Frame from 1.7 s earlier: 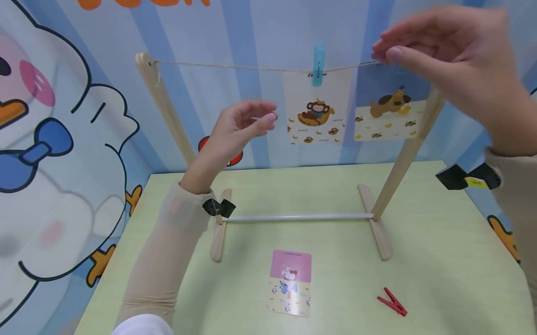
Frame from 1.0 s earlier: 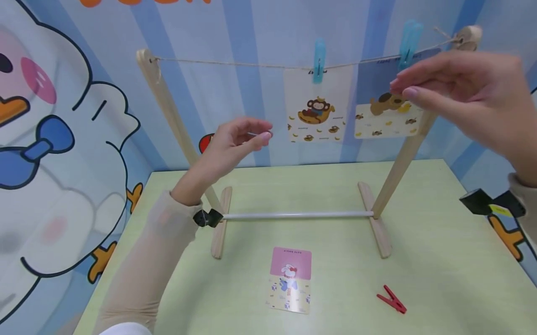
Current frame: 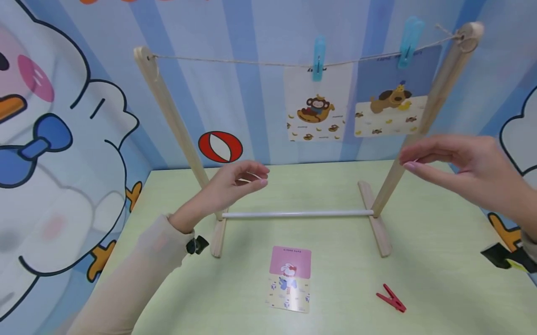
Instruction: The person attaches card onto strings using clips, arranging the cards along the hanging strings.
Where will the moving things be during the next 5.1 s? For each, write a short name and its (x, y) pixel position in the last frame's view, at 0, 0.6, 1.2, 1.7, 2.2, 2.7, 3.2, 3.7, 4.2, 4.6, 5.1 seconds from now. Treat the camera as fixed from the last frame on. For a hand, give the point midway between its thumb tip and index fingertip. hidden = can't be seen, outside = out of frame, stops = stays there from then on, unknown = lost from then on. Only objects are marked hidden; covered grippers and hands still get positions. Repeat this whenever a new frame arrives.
left hand: (267, 179) (270, 193) (272, 207) (274, 215) (275, 223) (276, 229) (277, 235) (278, 240) (278, 245) stops
right hand: (395, 164) (391, 185) (377, 216) (372, 228) (369, 247) (371, 260) (372, 278) (371, 284) stops

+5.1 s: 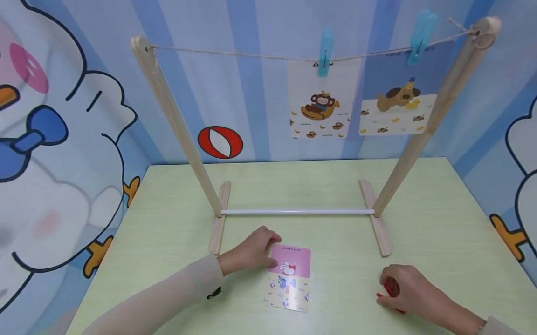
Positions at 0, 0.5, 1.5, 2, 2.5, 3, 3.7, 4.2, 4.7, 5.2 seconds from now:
pink and yellow rabbit card: (288, 278) (288, 278) (288, 278) (289, 278) (289, 279) (288, 277) (287, 272) (284, 264) (280, 258) (272, 239)
red clothespin: (391, 295) (391, 295) (391, 294) (391, 295) (391, 293) (390, 291) (388, 289) (386, 285) (380, 275) (373, 259)
left hand: (278, 245) (278, 247) (278, 248) (279, 247) (279, 247) (276, 245) (274, 239) (270, 233) (266, 228) (257, 212)
right hand: (370, 283) (369, 282) (369, 283) (369, 282) (370, 282) (368, 279) (367, 277) (364, 270) (360, 261) (355, 246)

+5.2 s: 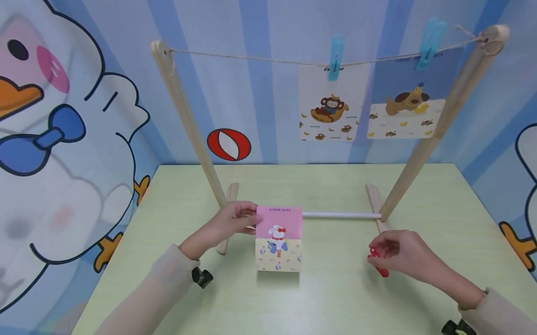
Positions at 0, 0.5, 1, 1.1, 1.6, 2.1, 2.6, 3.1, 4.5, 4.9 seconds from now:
pink and yellow rabbit card: (279, 239) (272, 229) (268, 222) (267, 220) (264, 211) (260, 203) (258, 194) (259, 186) (247, 156) (246, 147)
red clothespin: (379, 262) (370, 247) (362, 237) (361, 235) (350, 224) (337, 213) (329, 200) (322, 185) (291, 126) (283, 95)
left hand: (264, 212) (256, 204) (251, 198) (250, 196) (246, 188) (242, 180) (238, 173) (238, 166) (226, 138) (224, 128)
right hand: (361, 248) (354, 236) (348, 228) (347, 225) (340, 214) (329, 204) (322, 192) (317, 179) (288, 122) (280, 91)

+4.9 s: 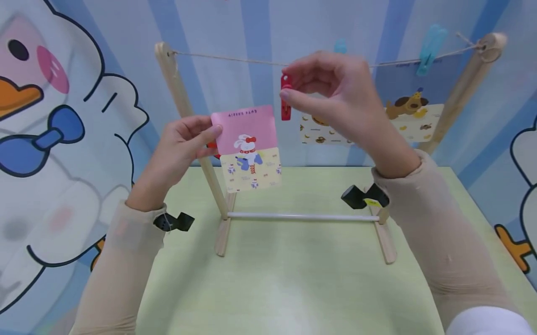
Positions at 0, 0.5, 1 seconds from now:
red clothespin: (286, 98) (280, 63) hidden
left hand: (226, 130) (225, 118) unknown
right hand: (283, 94) (277, 58) unknown

